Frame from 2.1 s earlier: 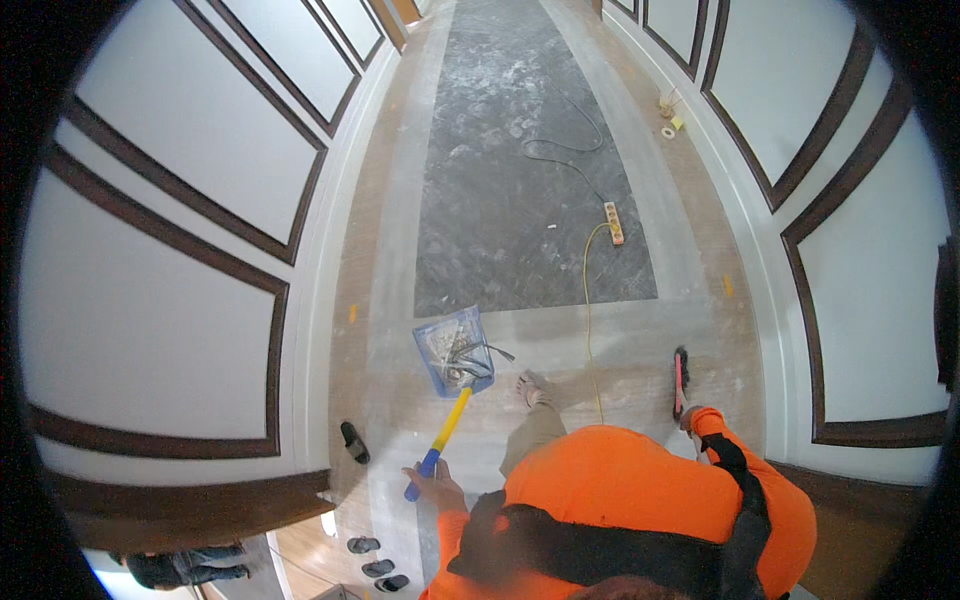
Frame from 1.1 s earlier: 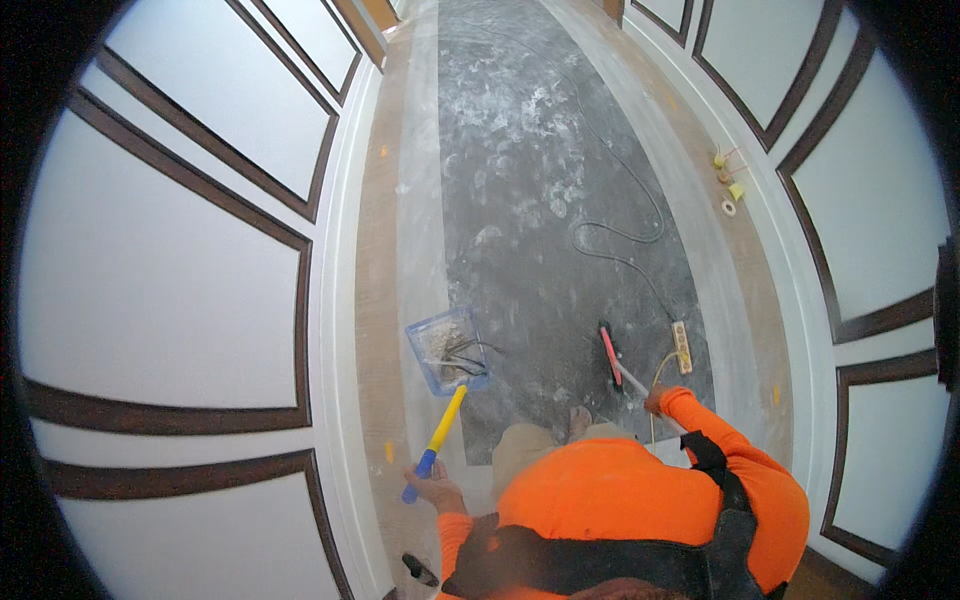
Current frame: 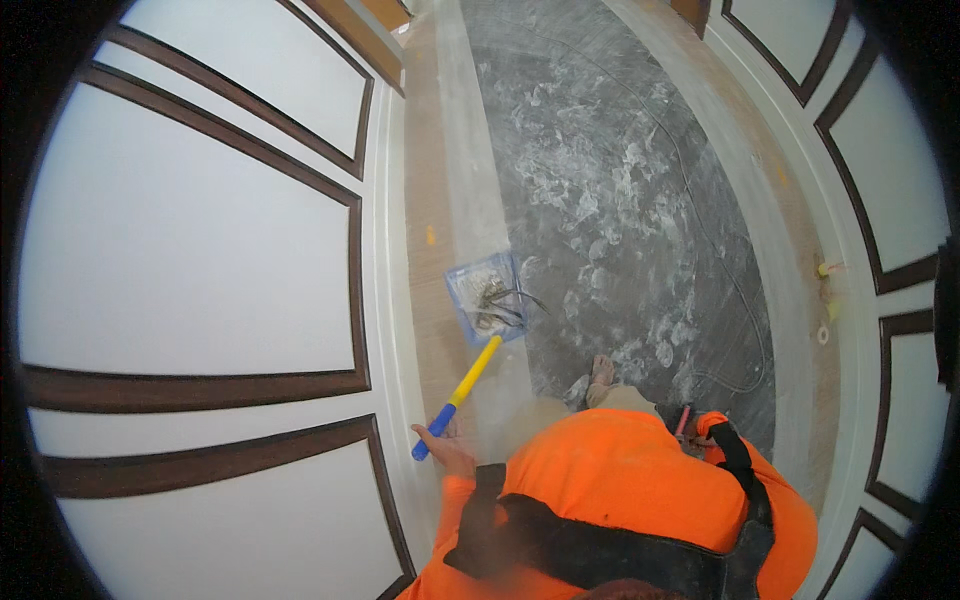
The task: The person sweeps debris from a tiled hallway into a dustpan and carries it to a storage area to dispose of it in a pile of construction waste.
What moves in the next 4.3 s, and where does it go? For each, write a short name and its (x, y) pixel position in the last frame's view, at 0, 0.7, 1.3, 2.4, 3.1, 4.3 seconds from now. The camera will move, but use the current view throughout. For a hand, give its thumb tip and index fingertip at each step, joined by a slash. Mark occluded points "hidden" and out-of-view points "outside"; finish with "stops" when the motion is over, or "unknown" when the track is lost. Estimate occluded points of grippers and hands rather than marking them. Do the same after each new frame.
blue dustpan with long yellow handle: (489, 307) (463, 120) (453, 35) outside outside outside
red broom with gray handle: (682, 429) (641, 220) (593, 118) (529, 26) outside outside
left hand: (412, 430)/(433, 419) (393, 174)/(409, 184) (397, 68)/(412, 73) outside/(405, 2) outside outside
right hand: (689, 431)/(692, 430) (644, 241)/(649, 245) (597, 117)/(603, 121) (532, 25)/(536, 28) outside outside

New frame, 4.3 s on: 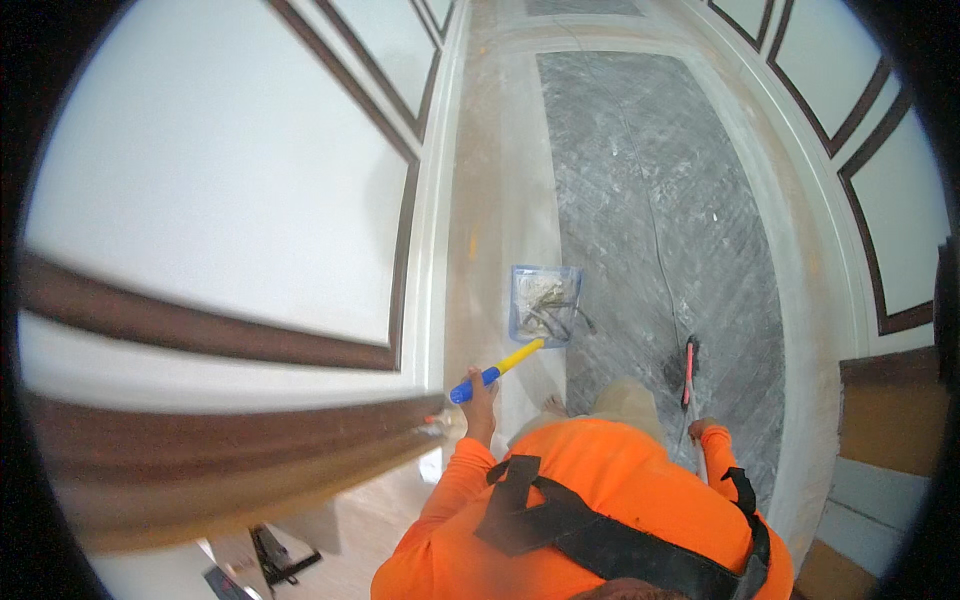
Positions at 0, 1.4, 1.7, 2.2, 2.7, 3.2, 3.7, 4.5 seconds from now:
blue dustpan with long yellow handle: (543, 312) (533, 30) (514, 17) (489, 9) outside outside outside outside
red broom with gray handle: (698, 414) (629, 115) (629, 100) (586, 49) (575, 23) outside outside outside
left hand: (470, 369)/(475, 371) (500, 39)/(500, 46) (484, 22)/(484, 29) (473, 17)/(474, 23) outside outside outside outside
right hand: (683, 431)/(683, 436) (629, 117)/(631, 123) (616, 97)/(621, 107) (590, 47)/(591, 50) (575, 22)/(575, 24) outside outside outside

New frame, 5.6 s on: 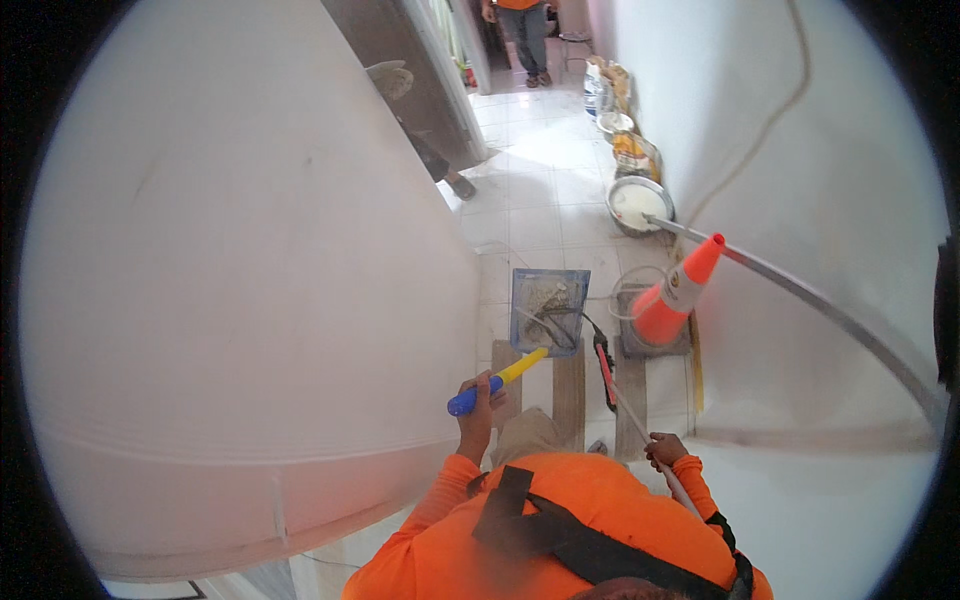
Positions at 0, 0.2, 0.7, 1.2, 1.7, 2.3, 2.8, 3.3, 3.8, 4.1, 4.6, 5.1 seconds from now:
blue dustpan with long yellow handle: (547, 319) (526, 273) (542, 149) (562, 72) (555, 36) (540, 5) outside outside outside outside outside outside
red broom with gray handle: (633, 417) (631, 371) (625, 258) (610, 169) (604, 113) (578, 58) (573, 36) (576, 36) (557, 19) (539, 2) (527, 5) (522, 8)
left hand: (483, 381)/(487, 377) (471, 331)/(477, 330) (504, 178)/(506, 186) (522, 77)/(523, 86) (533, 40)/(535, 47) (518, 5)/(519, 11) (526, 1)/(526, 4) outside outside outside outside outside
right hand: (648, 450)/(649, 437) (644, 389)/(645, 379) (635, 257)/(631, 256) (616, 154)/(614, 158) (606, 94)/(605, 100) (578, 42)/(578, 47) (571, 23)/(572, 28) (573, 24)/(574, 28) (555, 9)/(554, 13) outside outside outside

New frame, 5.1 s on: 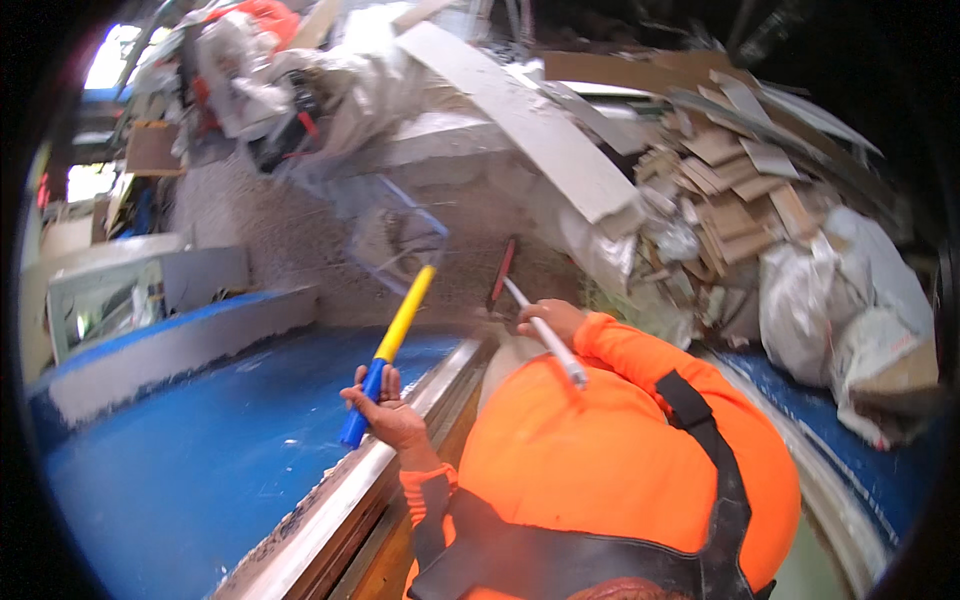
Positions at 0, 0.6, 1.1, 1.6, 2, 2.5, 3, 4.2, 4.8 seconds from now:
blue dustpan with long yellow handle: (401, 240) (282, 265) (158, 277) (146, 241) (141, 247) (123, 233) (102, 199) (124, 106) (115, 113)
red broom with gray handle: (528, 309) (415, 226) (305, 217) (252, 193) (254, 184) (201, 208) (201, 208) hidden hidden
left hand: (344, 391)/(360, 379) (280, 372)/(292, 361) (143, 327)/(158, 320) (123, 311)/(135, 310) (122, 303)/(132, 302) (106, 271)/(115, 265) (46, 277)/(51, 251) (151, 62)/(156, 57) (156, 30)/(153, 14)
right hand: (523, 329)/(528, 326) (375, 242)/(393, 247) (253, 243)/(263, 248) (208, 173)/(221, 186) (220, 156)/(227, 162) (175, 192)/(174, 170) (147, 197)/(132, 183) (105, 109)/(106, 91) (105, 108)/(103, 98)

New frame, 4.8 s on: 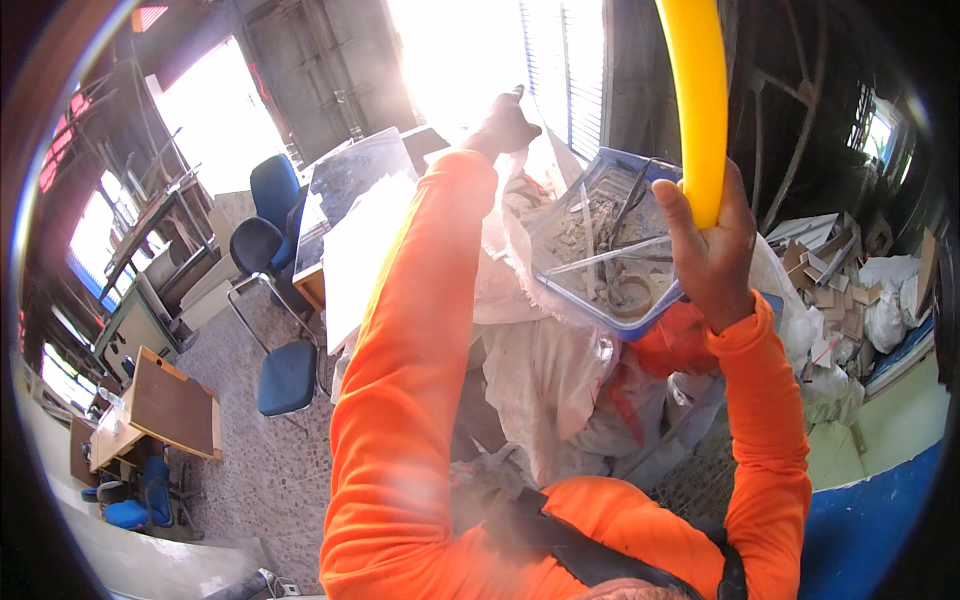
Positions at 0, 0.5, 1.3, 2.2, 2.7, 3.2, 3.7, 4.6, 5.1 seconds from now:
blue dustpan with long yellow handle: (618, 247) (608, 232) (594, 171) (594, 168) (668, 201) (735, 289) (789, 361) (685, 447) (670, 473)
red broom with gray handle: hidden hidden hidden hidden hidden hidden hidden (638, 443) (635, 540)
white plastic trash bag: (518, 232) (516, 234) (525, 247) (534, 235) (548, 231) (564, 226) stops
left hand: (538, 129)/(520, 86) (541, 94)/(554, 73) (517, 215)/(481, 192) (523, 167)/(522, 182) (522, 176)/(496, 165) (566, 167)/(562, 120) (777, 433)/(740, 215) unknown
right hand: (666, 190)/(692, 151) (661, 189)/(674, 139) (600, 82)/(610, 57) (523, 53)/(539, 21) (590, 88)/(597, 59) (745, 198)/(762, 159) (677, 456)/(702, 406) (677, 406)/(676, 397) (660, 540)/(660, 537)

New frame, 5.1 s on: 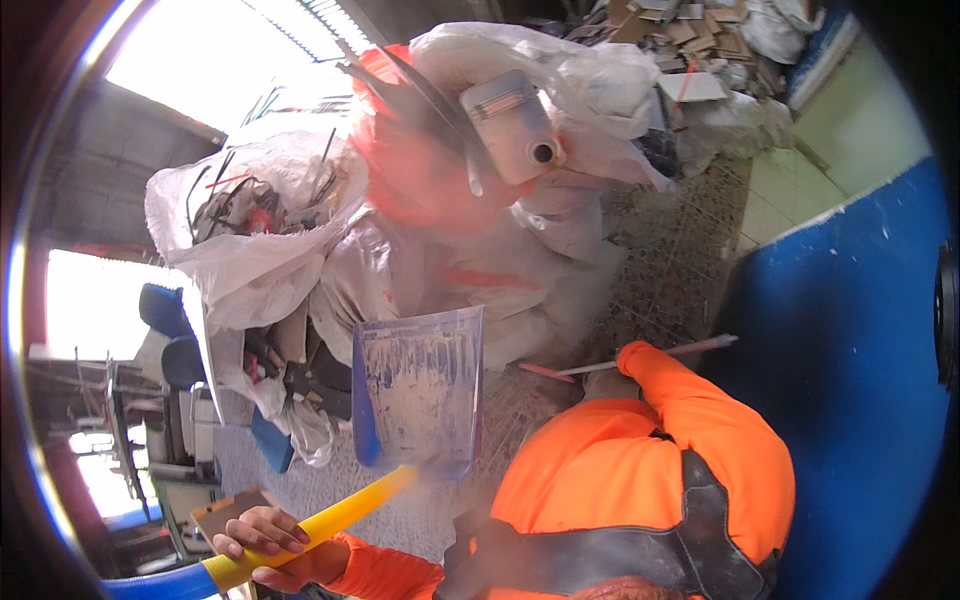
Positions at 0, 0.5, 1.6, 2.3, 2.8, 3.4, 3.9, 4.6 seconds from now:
blue dustpan with long yellow handle: (418, 397) (552, 373) (705, 231) (685, 235) (705, 214) (727, 193) (719, 206) (719, 205)
red broom with gray handle: (615, 364) (674, 398) (696, 326) (696, 292) (733, 260) (735, 230) (746, 257) (754, 247)
left hand: (265, 583)/(236, 547) (404, 414)/(370, 361) (644, 250)/(644, 236) (640, 247)/(634, 234) (678, 245)/(676, 227) (711, 240)/(708, 225) (710, 252)/(699, 240) (691, 236)/(679, 231)
right hand: (626, 363)/(626, 359) (681, 407)/(688, 400) (692, 346)/(691, 345) (690, 296)/(691, 305) (731, 276)/(729, 274) (734, 240)/(730, 242) (748, 275)/(744, 271) (756, 264)/(753, 263)

